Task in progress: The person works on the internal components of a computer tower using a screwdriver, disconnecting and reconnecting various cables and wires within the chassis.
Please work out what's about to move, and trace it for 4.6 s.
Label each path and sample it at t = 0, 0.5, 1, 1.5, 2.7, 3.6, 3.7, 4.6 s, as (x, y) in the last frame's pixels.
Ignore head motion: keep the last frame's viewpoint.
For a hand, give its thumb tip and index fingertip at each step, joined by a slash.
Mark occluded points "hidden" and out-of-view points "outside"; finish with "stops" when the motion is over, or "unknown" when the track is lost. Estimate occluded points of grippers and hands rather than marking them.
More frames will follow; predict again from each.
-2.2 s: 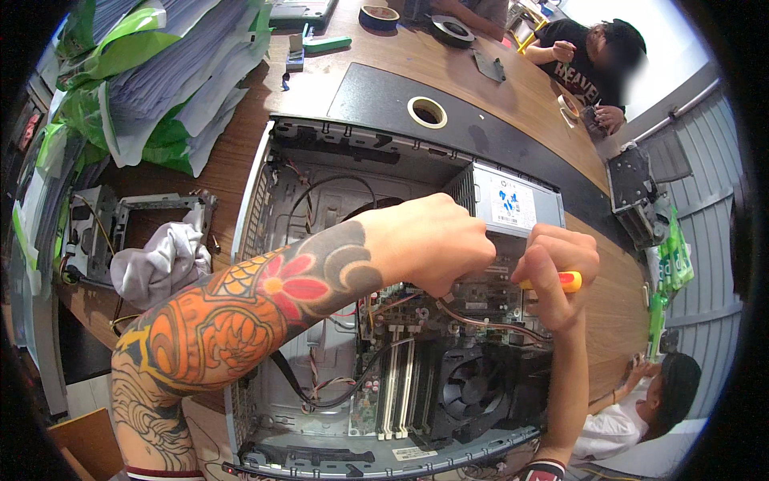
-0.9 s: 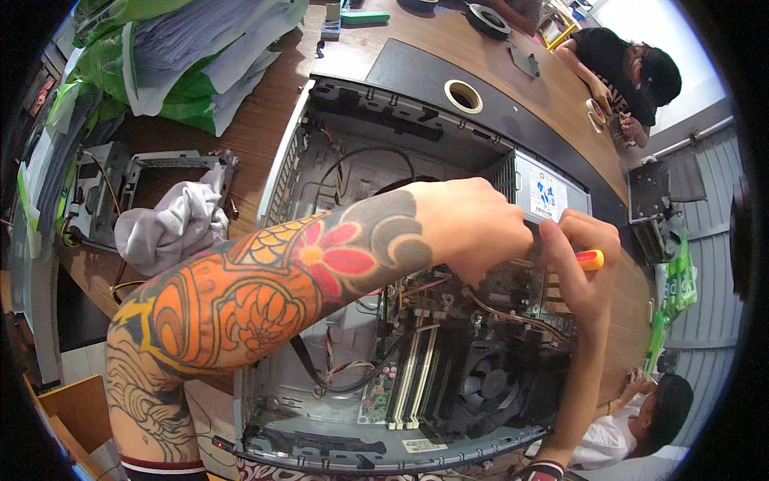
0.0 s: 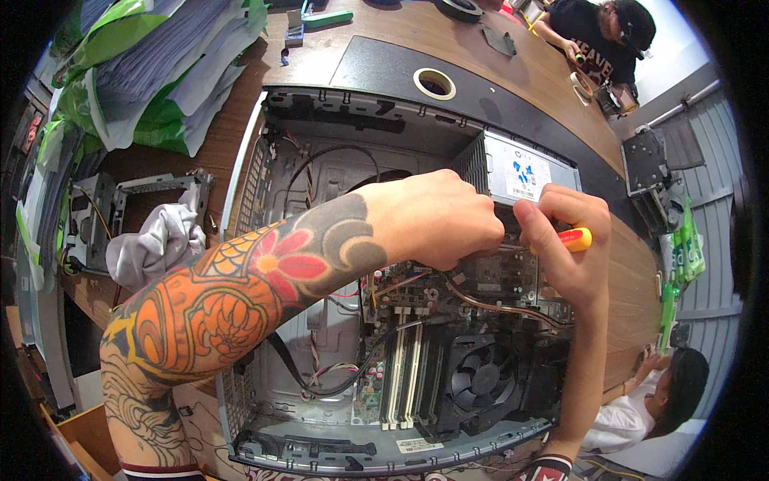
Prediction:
yellow and red screwdriver: (565, 240) (563, 239) (560, 238) (551, 237) (552, 235) (587, 230) (592, 233) (610, 249)
left hand: (448, 247)/(457, 247) (447, 247)/(456, 248) (442, 248)/(454, 249) (439, 252)/(445, 249) (431, 247)/(448, 244) (454, 248)/(456, 235) (461, 244)/(461, 231) (453, 242)/(476, 240)
right hand: (517, 208)/(534, 235) (516, 206)/(530, 233) (513, 209)/(525, 232) (506, 211)/(528, 235) (521, 199)/(540, 233) (561, 178)/(551, 224) (576, 179)/(559, 228) (653, 208)/(581, 223)

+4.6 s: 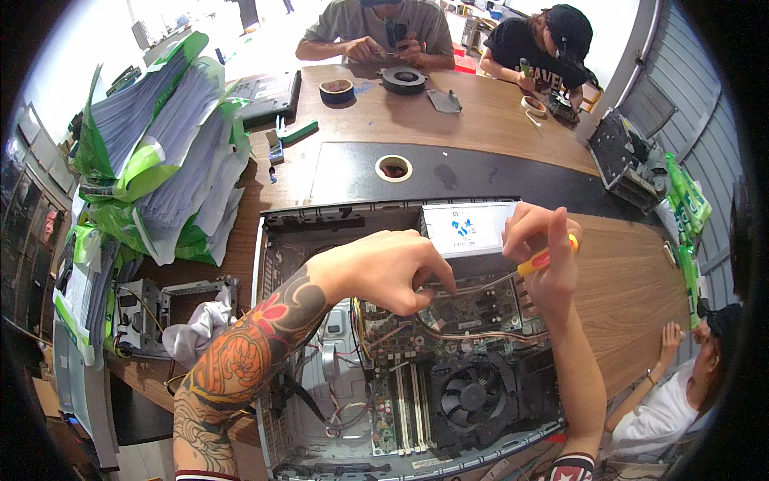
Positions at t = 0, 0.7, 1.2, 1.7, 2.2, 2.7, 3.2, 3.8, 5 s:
yellow and red screwdriver: (535, 262) (532, 264) (533, 263) (529, 228) (521, 227) (502, 238) (428, 256) (415, 247) (478, 211)
left hand: (417, 296)/(441, 290) (426, 309)/(441, 301) (436, 309)/(438, 303) (436, 276)/(434, 270) (433, 215)/(430, 207) (369, 231)/(356, 225) (217, 219)/(211, 214) (265, 204)/(266, 189) (307, 228)/(305, 212)
right hand: (561, 212)/(507, 250) (565, 212)/(506, 254) (560, 215)/(506, 253) (489, 214)/(487, 226) (483, 204)/(491, 224) (457, 212)/(473, 224) (397, 233)/(425, 232) (394, 223)/(414, 222) (441, 184)/(455, 213)

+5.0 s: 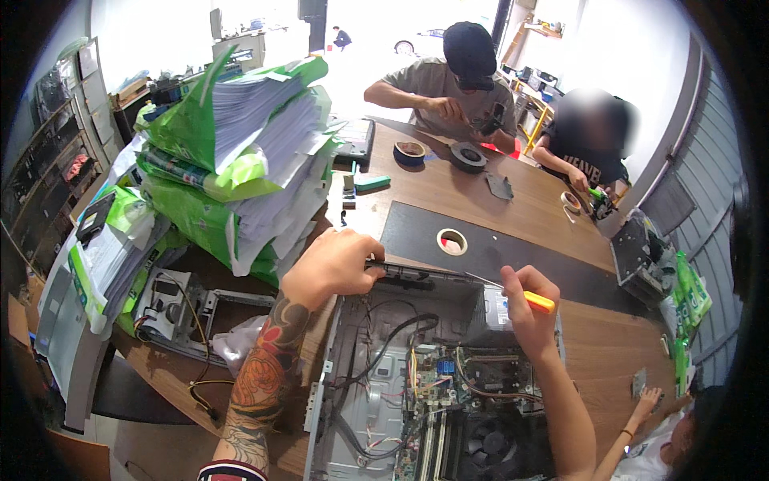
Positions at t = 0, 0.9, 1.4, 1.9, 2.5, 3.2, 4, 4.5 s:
yellow and red screwdriver: (526, 297) (504, 267) (478, 266) (504, 273) (482, 270) (499, 267) (477, 279) (485, 277)
left hand: (376, 278)/(375, 264) (371, 277)/(388, 260) stops
right hand: (505, 271)/(507, 295) (478, 274)/(479, 265) (465, 281)/(458, 272) (479, 274)/(483, 258) (469, 278)/(465, 274) (475, 270)/(463, 264) (453, 281)/(449, 261) (474, 275)/(469, 272)

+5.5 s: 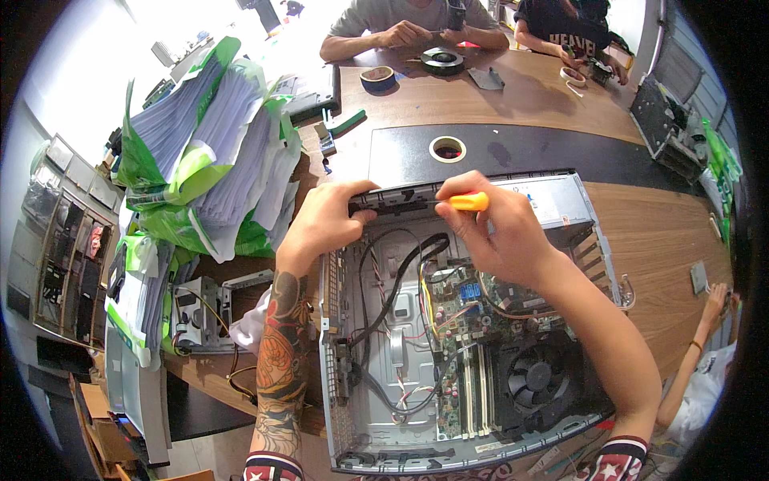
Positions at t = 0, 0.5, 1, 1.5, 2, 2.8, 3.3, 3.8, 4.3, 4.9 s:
yellow and red screwdriver: (461, 202) (450, 214) (447, 228) (415, 300) (405, 300) (425, 273) (432, 275) (459, 225) (466, 221) (439, 242)
left hand: (371, 219)/(375, 190) (370, 218)/(374, 194) (366, 216)/(369, 190) (362, 215)/(368, 191) (361, 215)/(364, 192) (353, 218)/(370, 191) (362, 216)/(377, 188) (363, 211)/(376, 183) (359, 214)/(370, 187) (353, 216)/(363, 187)
right hand: (444, 206)/(450, 198) (439, 223)/(436, 202) (431, 238)/(437, 221) (423, 288)/(431, 275) (409, 302)/(426, 281) (433, 267)/(432, 258) (443, 281)/(429, 260) (447, 229)/(440, 212) (447, 226)/(450, 219) (419, 262)/(433, 253)

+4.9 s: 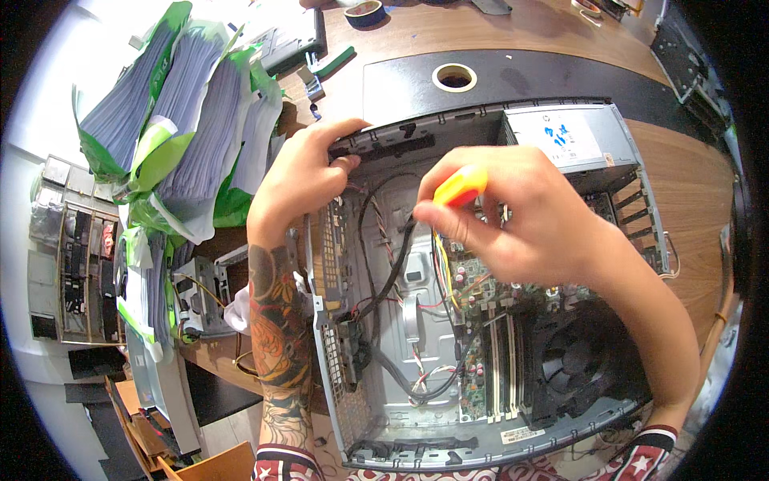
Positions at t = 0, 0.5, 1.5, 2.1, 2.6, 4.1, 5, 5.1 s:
yellow and red screwdriver: (454, 190) (413, 262) (434, 237) (417, 241) (394, 243) (421, 237) (446, 201) (448, 184)
left hand: (349, 164)/(357, 129) (353, 164)/(365, 127) (358, 164)/(370, 125) (350, 165)/(365, 132) (351, 164)/(364, 132) (362, 161)/(375, 123) stops
right hand: (429, 219)/(447, 205) (398, 288)/(420, 275) (398, 270)/(426, 259) (387, 271)/(417, 255) (384, 278)/(408, 262) (394, 267)/(416, 255) (404, 236)/(431, 229) (410, 221)/(437, 220)

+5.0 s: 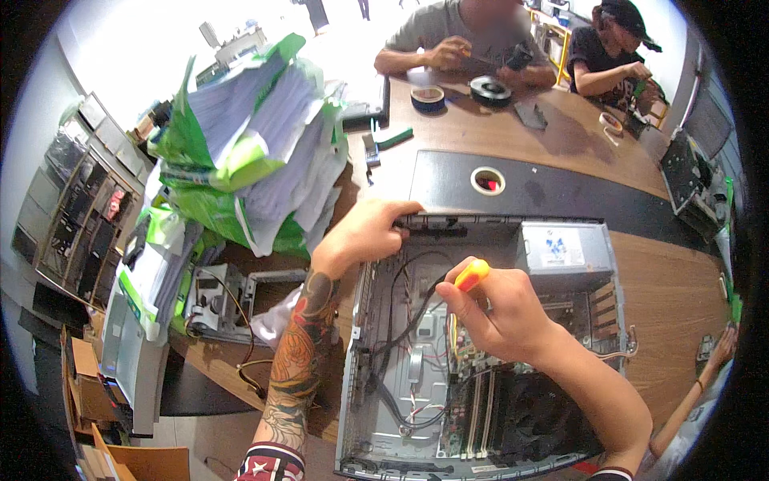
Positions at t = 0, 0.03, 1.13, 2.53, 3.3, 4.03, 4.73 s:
yellow and red screwdriver: (469, 277) (472, 266) (456, 303) (551, 199) (502, 200) (526, 203) (550, 198)
left hand: (402, 233)/(421, 207) (403, 234)/(421, 207) (406, 233)/(420, 207) (411, 230)/(431, 204) (465, 328)/(457, 319) (460, 333)/(463, 321) (474, 339)/(473, 327)
right hand: (437, 293)/(453, 294) (443, 284)/(458, 289) (434, 319)/(444, 315) (530, 205)/(533, 223) (495, 209)/(497, 210) (510, 208)/(524, 223) (528, 199)/(532, 216)

